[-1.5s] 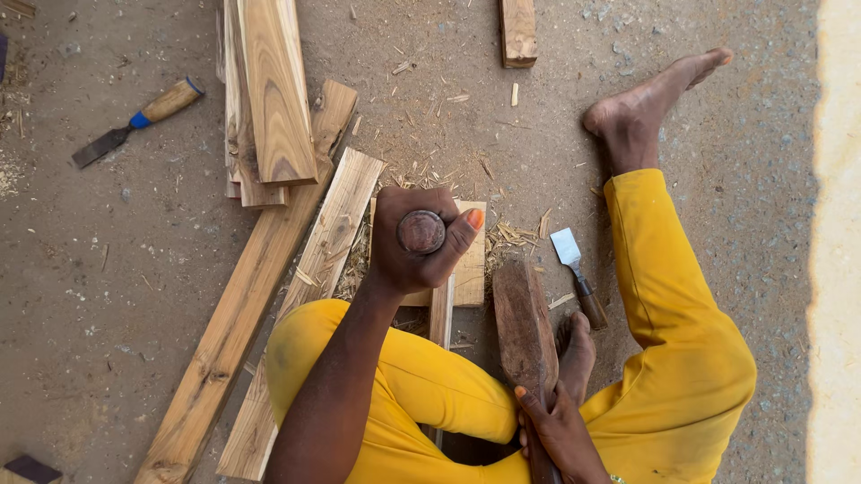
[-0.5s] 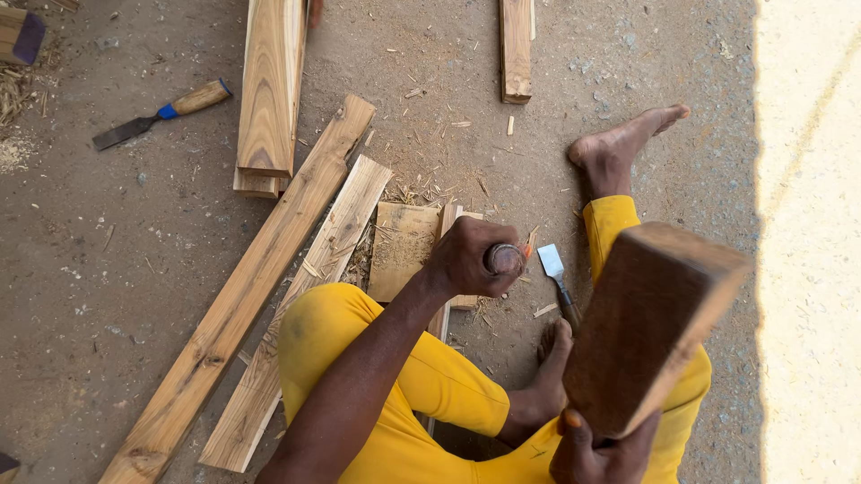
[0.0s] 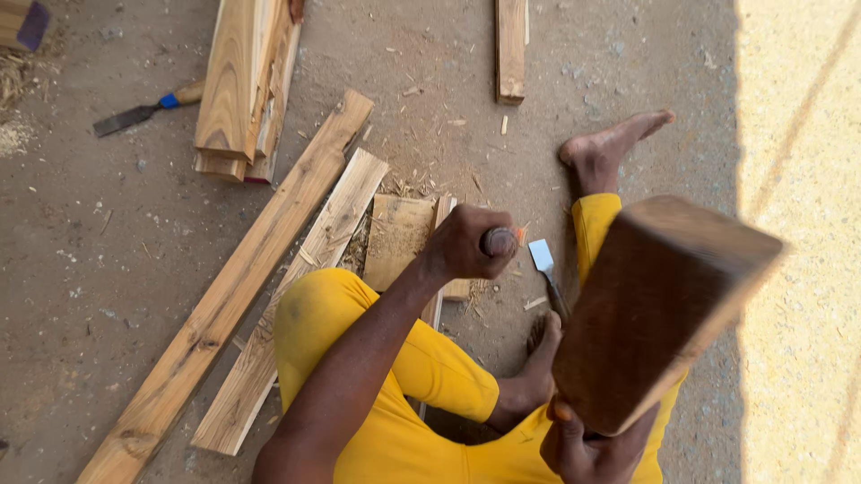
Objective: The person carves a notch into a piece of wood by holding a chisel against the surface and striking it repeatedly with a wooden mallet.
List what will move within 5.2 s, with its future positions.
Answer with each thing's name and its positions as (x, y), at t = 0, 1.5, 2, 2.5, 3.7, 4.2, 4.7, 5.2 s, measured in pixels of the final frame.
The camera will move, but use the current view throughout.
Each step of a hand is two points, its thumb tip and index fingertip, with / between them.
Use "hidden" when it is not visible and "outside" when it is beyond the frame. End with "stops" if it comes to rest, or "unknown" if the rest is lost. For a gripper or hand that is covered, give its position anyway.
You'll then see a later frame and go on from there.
wooden mallet: (652, 323) (557, 262) (510, 316) (505, 311) (506, 313) (502, 315) (505, 326) (500, 315)
narrow chisel with dark handle: (492, 243) (461, 181) (427, 172) (457, 178) (404, 163) (421, 163) (411, 179) (440, 173)
left hand: (509, 243)/(492, 242) (489, 178)/(480, 188) (472, 151)/(449, 177) (488, 166)/(465, 183) (440, 136)/(430, 160) (458, 142)/(447, 163) (421, 140)/(415, 160) (464, 160)/(446, 155)
right hand: (562, 400)/(632, 373) (530, 329)/(558, 314) (499, 344)/(518, 332) (495, 340)/(519, 322) (498, 347)/(524, 343) (495, 356)/(520, 337) (507, 346)/(532, 331) (666, 100)/(617, 122)

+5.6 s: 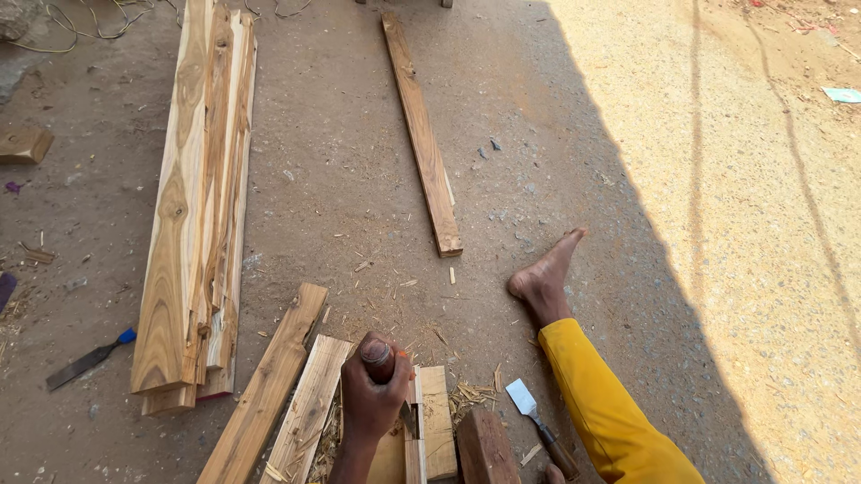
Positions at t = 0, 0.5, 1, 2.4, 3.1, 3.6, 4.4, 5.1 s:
wooden mallet: (487, 452) (487, 461) outside outside outside (706, 452) outside (780, 459)
narrow chisel with dark handle: (386, 376) (384, 382) (385, 366) (387, 350) (416, 361) (444, 369) (456, 387) (456, 390)
left hand: (405, 355)/(400, 358) (413, 359)/(401, 361) (416, 350)/(403, 349) (419, 334)/(405, 359) (442, 348)/(425, 368) (464, 369)/(457, 373) (468, 383)/(456, 391) (473, 390)/(459, 396)
right hand: (584, 233)/(567, 247) (554, 254)/(563, 258) outside/(549, 477) outside/(548, 476) outside (608, 473)/(621, 428) outside/(657, 444) outside/(657, 482)

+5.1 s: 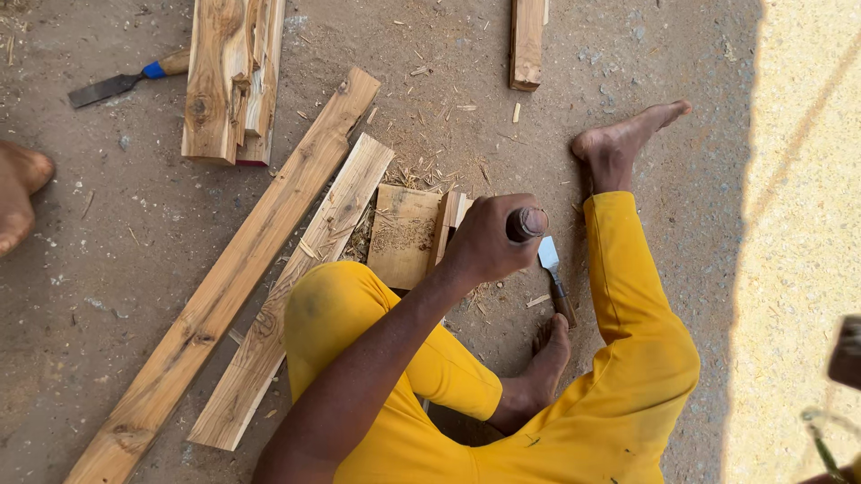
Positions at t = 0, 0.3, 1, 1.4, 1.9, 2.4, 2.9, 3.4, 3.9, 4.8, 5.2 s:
wooden mallet: (846, 354) (576, 297) (539, 309) (568, 305) (511, 328) (514, 301) (515, 322) (748, 188) (771, 186) (623, 137) (522, 209)
narrow chisel with dark handle: (522, 226) (495, 239) (496, 224) (496, 216) (441, 158) (432, 155) (471, 190) (521, 230) (509, 225) (493, 219) (493, 222)
left hand: (540, 230)/(524, 233) (531, 235)/(521, 217) (520, 233)/(503, 225) (536, 210)/(494, 225) (483, 140)/(467, 169) (480, 136)/(460, 168) (510, 172)/(485, 194) (539, 224)/(515, 232) (526, 226)/(512, 228) (508, 222)/(497, 226) (508, 242)/(500, 235)
right hand: (656, 382)/(690, 349) (622, 374)/(660, 339) (572, 395)/(606, 334) (542, 374)/(553, 354) (510, 325)/(556, 292) (539, 196)/(589, 167) (505, 366)/(549, 321) (700, 270)/(697, 292) (625, 274)/(680, 207) (610, 272)/(729, 150) (524, 295)/(587, 213)

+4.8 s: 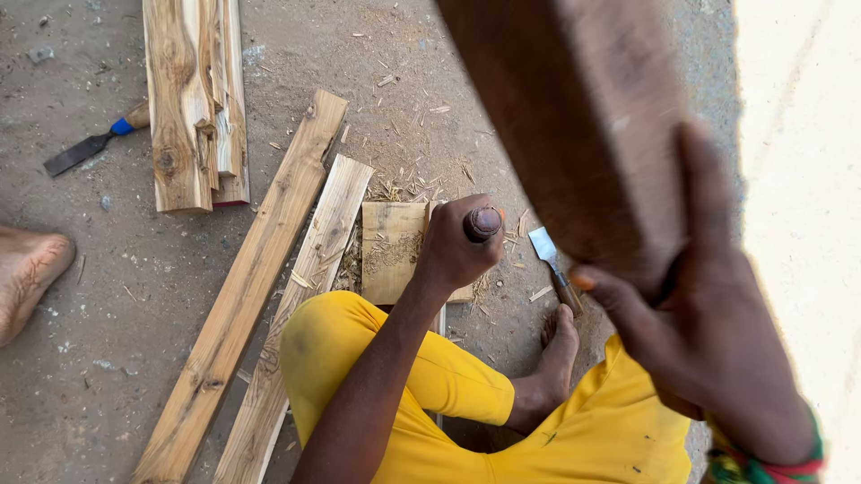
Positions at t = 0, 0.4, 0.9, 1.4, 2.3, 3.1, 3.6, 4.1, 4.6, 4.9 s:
wooden mallet: (585, 141) (519, 194) (541, 285) (531, 243) (503, 173) (565, 267) (541, 214) stops
narrow chisel with dark handle: (480, 225) (487, 214) (498, 198) (452, 123) (430, 64) (543, 262) (585, 236) (572, 219) (561, 226) (559, 235)
left hand: (495, 225)/(484, 231) (499, 244)/(490, 237) (506, 221)/(479, 233) (461, 185)/(441, 217) (456, 176)/(440, 216) (519, 268)/(498, 282) (552, 346)/(567, 323) (554, 354)/(547, 329) stops
right hand: (585, 279)/(688, 148) (514, 300)/(566, 214) (515, 358)/(550, 322) (509, 357)/(553, 317) (513, 336)/(572, 298) (529, 357)/(546, 331) (570, 251)/(571, 245) (571, 251)/(571, 237) (550, 262)/(564, 267) (551, 273)/(569, 273)

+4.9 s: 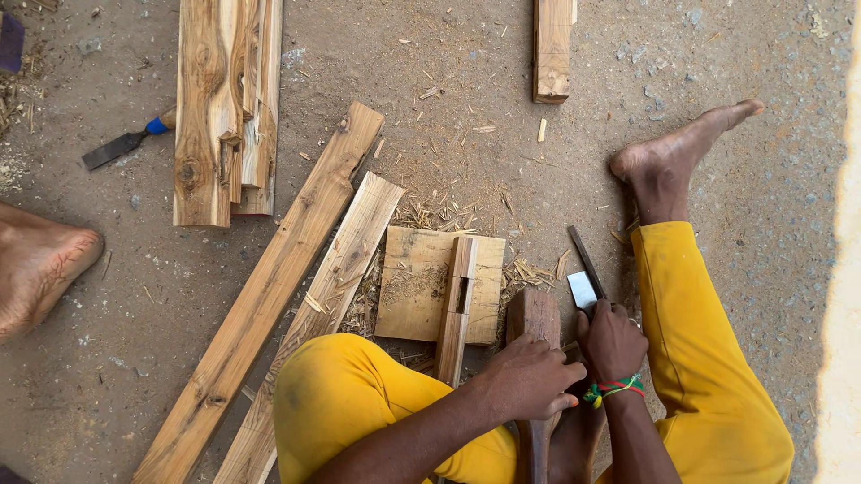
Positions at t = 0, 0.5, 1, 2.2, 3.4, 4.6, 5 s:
wide chisel with shiny blade and wooden handle: (589, 307) (591, 305) (638, 295) (518, 257) (524, 270) (519, 280) (513, 286)
left hand: (573, 410)/(568, 380) (574, 409)/(570, 379) (575, 347)/(616, 337) (567, 272)/(536, 273) (560, 281)/(540, 284) (552, 295)/(542, 290) (542, 302)/(534, 291)
right hand: (584, 314)/(604, 316) (587, 313)/(602, 316) (638, 305)/(620, 309) (567, 374)/(557, 363) (563, 370)/(553, 358) (620, 288)/(599, 294) (496, 221)/(472, 231)

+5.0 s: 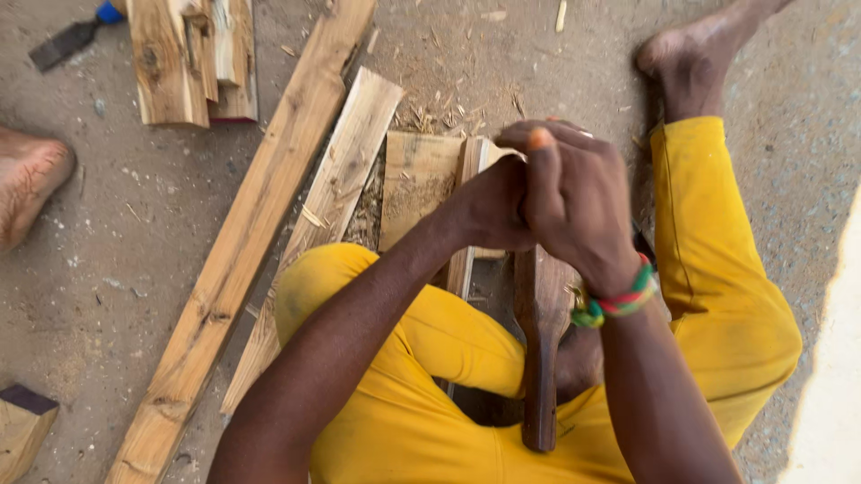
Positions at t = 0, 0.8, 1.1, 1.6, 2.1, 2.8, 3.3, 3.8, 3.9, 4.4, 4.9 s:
wide chisel with shiny blade and wooden handle: (542, 203) (527, 217) (525, 210) (521, 200) hidden hidden hidden (467, 143) (472, 158) (443, 154) (503, 199)
left hand: (566, 222)/(558, 210) (547, 231)/(539, 225) (558, 216)/(550, 210) (530, 218)/(522, 213) (528, 239)/(539, 205) (534, 240)/(551, 207) (510, 223)/(525, 204) (529, 148)/(494, 144) (533, 151)/(498, 170) (499, 148)/(477, 177) (529, 197)/(512, 208)
right hand: (537, 115)/(500, 134) (549, 140)/(509, 149) (510, 150)/(496, 177) (496, 153)/(494, 175) (469, 162)/(476, 184) (471, 147)/(475, 176) (482, 185)/(473, 197) (605, 262)/(593, 261) (596, 257)/(588, 253) (569, 261)/(565, 248) (561, 261)/(557, 247)

